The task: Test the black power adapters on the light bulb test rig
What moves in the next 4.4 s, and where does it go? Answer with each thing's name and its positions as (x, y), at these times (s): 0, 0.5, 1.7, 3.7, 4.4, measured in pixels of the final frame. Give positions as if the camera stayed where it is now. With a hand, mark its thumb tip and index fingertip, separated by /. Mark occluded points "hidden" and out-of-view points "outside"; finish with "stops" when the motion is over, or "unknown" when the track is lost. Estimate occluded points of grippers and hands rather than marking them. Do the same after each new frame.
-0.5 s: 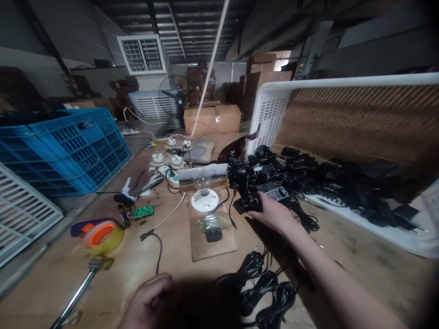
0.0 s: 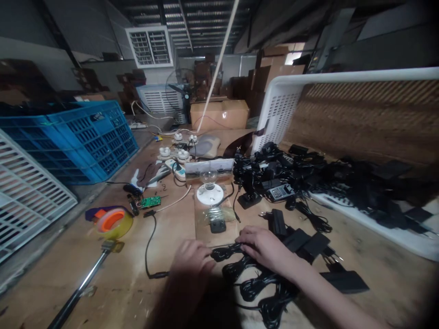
black power adapter: (277, 223) (277, 223) (227, 239) (224, 240) (231, 236)
black test lead cable: (146, 256) (146, 256) (170, 243) (170, 248) (170, 249)
left hand: (204, 257)/(205, 254) (220, 252)/(223, 246) (190, 273)/(190, 284) (184, 276)/(184, 277) (188, 274)/(187, 297)
right hand: (246, 248)/(238, 244) (248, 247)/(237, 244) (234, 258)/(220, 214) (231, 259)/(217, 215) (235, 251)/(227, 206)

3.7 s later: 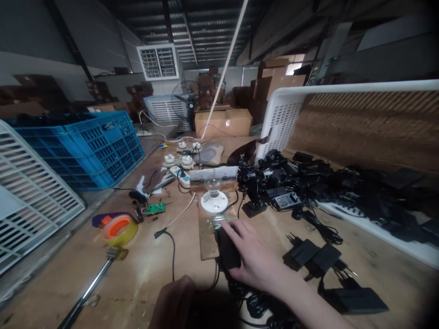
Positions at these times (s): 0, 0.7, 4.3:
left hand: (187, 287)/(187, 288) (191, 284)/(190, 310) unknown
right hand: (236, 270)/(221, 223) (240, 261)/(231, 214) (323, 281)/(325, 234)

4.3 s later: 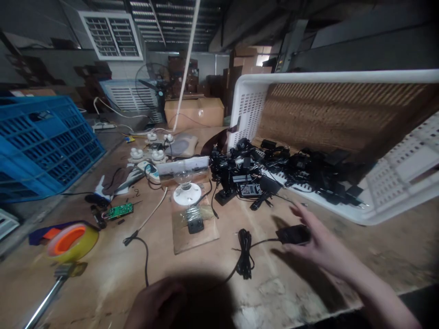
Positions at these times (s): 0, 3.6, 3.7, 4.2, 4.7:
black power adapter: hidden (226, 183) (227, 198) (233, 200) (233, 200)
right hand: (279, 250)/(282, 210) (241, 227)/(235, 227) (246, 247)/(236, 248) (195, 271)/(192, 273) (212, 235)/(213, 220)

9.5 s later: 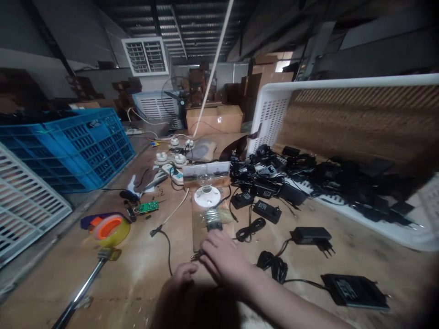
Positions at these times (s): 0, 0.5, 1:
right hand: (205, 257)/(205, 256) (208, 273)/(193, 270) (275, 218)/(273, 206)

